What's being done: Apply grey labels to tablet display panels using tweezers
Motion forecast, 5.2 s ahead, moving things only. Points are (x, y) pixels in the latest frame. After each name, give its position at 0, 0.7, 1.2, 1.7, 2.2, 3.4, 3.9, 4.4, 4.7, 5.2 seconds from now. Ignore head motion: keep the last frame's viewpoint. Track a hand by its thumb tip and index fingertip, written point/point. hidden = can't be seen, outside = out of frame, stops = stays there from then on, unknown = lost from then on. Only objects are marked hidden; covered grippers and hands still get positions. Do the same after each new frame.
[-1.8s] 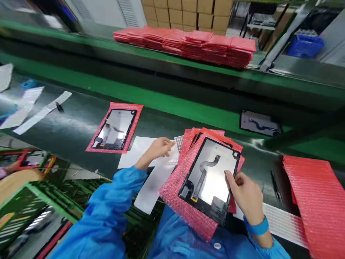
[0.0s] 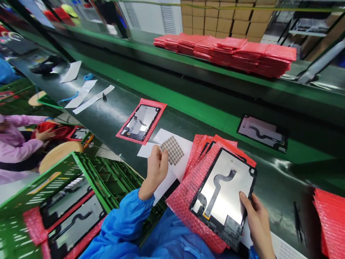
white sheet of grey labels: (170, 148) (228, 157) (311, 170) (276, 182) (280, 189) stops
stack of panels and red bubble bags: (217, 189) (211, 181) (221, 185) (203, 172) (205, 178) (178, 175) stops
tablet display panel: (263, 134) (263, 134) (263, 134) (263, 134) (263, 134) hidden (219, 85) (223, 182) (229, 183) (234, 175)
red bubble bag: (332, 223) (332, 223) (332, 223) (332, 223) (332, 223) outside (243, 183) (242, 217) (209, 217) (207, 213)
right hand: (239, 193)/(238, 192) (233, 189)/(239, 185) (317, 207)/(331, 178) (289, 189)/(302, 191) (241, 182)/(241, 171) outside (258, 192)/(255, 184) (253, 191)/(255, 184) (248, 199)/(241, 184) (319, 240)/(330, 240)

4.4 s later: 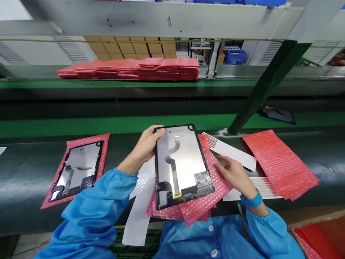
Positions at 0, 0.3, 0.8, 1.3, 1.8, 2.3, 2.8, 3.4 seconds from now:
white sheet of grey labels: (231, 152) (231, 152) (231, 152) (225, 146) (224, 149) (217, 144) (224, 143) (219, 144)
tablet display panel: (181, 165) (190, 165) (192, 157) (194, 154) (190, 157) (188, 155) stops
red bubble bag: (215, 183) (194, 206) (192, 204) (195, 197) (193, 193) (207, 154) stops
black tweezers: (248, 158) (248, 158) (248, 158) (248, 158) (248, 158) (248, 158) (244, 150) (237, 139)
left hand: (165, 125)/(161, 128) (176, 135)/(172, 134) (179, 136)/(174, 135) (179, 142)/(175, 136) (173, 135)/(175, 136) (175, 123)/(177, 130) (204, 137)/(204, 135) (210, 136)/(205, 133)
right hand: (213, 161)/(215, 156) (212, 168)/(207, 163) (260, 164)/(264, 161) (247, 159)/(250, 168) (251, 160)/(254, 165) (239, 153)/(244, 160) (240, 147)/(250, 157) (235, 135)/(234, 141)

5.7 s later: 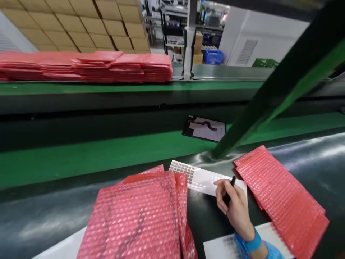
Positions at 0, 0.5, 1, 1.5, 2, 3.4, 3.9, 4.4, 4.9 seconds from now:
white sheet of grey labels: (205, 181) (205, 181) (205, 181) (205, 181) (205, 181) (218, 181) (221, 184) (216, 186) (218, 184)
stack of panels and red bubble bags: (143, 216) (143, 216) outside outside outside (166, 258) stops
tablet display panel: (205, 129) (205, 129) (205, 129) (205, 129) (205, 129) (151, 251) (151, 238) stops
red bubble bag: (135, 219) (135, 219) (135, 219) (183, 238) (170, 244) (185, 188) stops
black tweezers: (230, 189) (227, 202) (201, 206) (191, 206) (205, 202) (220, 187) (239, 193) (225, 169) (227, 179)
right hand: (222, 177)/(211, 183) (221, 186)/(211, 189) (192, 200)/(189, 187) (185, 200)/(180, 187) (195, 202)/(196, 182) (210, 188)/(210, 176) (232, 196)/(224, 186) (220, 170)/(217, 176) (217, 183)/(217, 185)

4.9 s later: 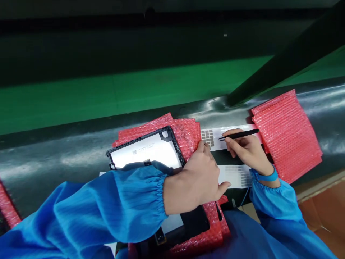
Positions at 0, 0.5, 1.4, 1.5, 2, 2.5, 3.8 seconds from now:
tablet display panel: (156, 180) (156, 180) (156, 180) (156, 180) (156, 180) (156, 180) (164, 186)
black tweezers: (239, 135) (247, 144) (233, 136) (233, 136) (231, 136) (233, 135) (200, 147)
small grey label: hidden hidden hidden hidden (211, 144) (214, 145) (182, 167)
left hand: (228, 184)/(206, 161) (226, 183)/(207, 164) (226, 184)/(206, 162) (226, 185)/(206, 162) (226, 184)/(207, 163) (226, 181)/(210, 163) (189, 193)/(183, 175)
right hand: (225, 138)/(223, 138) (241, 142)/(235, 147) (222, 137)/(224, 138) (221, 138)/(223, 139) (221, 137)/(222, 139) (226, 134)/(227, 138) (186, 151)/(196, 152)

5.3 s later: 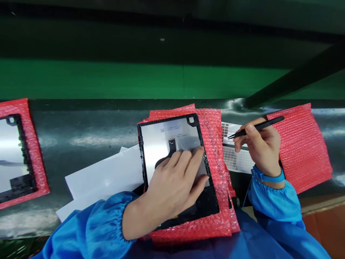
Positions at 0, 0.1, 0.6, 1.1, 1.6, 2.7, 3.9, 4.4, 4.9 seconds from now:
red bubble bag: (217, 169) (217, 169) (217, 169) (217, 169) (213, 160) (219, 164) stops
black tweezers: (257, 127) (251, 132) (245, 144) (243, 144) (247, 140) (246, 141) (250, 159) (248, 159) (247, 160)
left hand: (203, 174)/(203, 150) (203, 173)/(201, 149) (203, 170)/(202, 148) (166, 165)/(173, 145) (149, 137)/(143, 113) (154, 137)/(145, 117) (159, 135)/(152, 117) (156, 136)/(146, 114) (156, 135)/(147, 114)
right hand: (243, 125)/(241, 131) (240, 129)/(242, 133) (234, 144)/(235, 148) (235, 143)/(235, 146) (240, 138)/(239, 145) (241, 138)/(239, 144) (241, 157)/(238, 160) (237, 158)/(236, 159) (236, 159)/(235, 160)

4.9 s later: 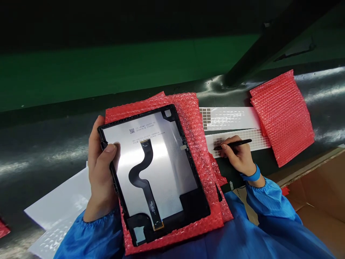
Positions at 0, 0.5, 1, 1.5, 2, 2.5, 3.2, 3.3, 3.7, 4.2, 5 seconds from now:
tablet display panel: (154, 173) (154, 173) (155, 175) (153, 186) (148, 191) (143, 192) (147, 190) (148, 189) (153, 192) (158, 193) outside
red bubble bag: (199, 157) (200, 158) (201, 159) (200, 173) (197, 190) (193, 195) (197, 196) (198, 197) (177, 246) (184, 241) outside
black tweezers: (233, 145) (233, 143) (235, 138) (224, 129) (103, 145) (108, 151) (120, 148) (118, 148) (153, 145) (175, 143) (211, 143)
small grey label: hidden (214, 150) (218, 149) (192, 155) (87, 178) (92, 180) (112, 172) (112, 171) (113, 171) (113, 171) hidden
left hand: (119, 142)/(102, 116) (120, 144)/(97, 116) (120, 143)/(100, 120) (102, 150)/(103, 122) (105, 158)/(113, 161) (107, 164)/(112, 175) (120, 168)/(112, 175) (122, 168)/(110, 173) (107, 180)/(116, 192) (111, 176)/(120, 176) outside
right hand: (222, 146)/(222, 147) (221, 144)/(223, 146) (226, 138)/(228, 143) (210, 129)/(215, 136) (77, 155)/(110, 156) (89, 163)/(111, 163) (100, 162)/(118, 161) (98, 162)/(117, 161) (134, 151)/(148, 153) (154, 147)/(170, 143) (212, 136)/(217, 132)

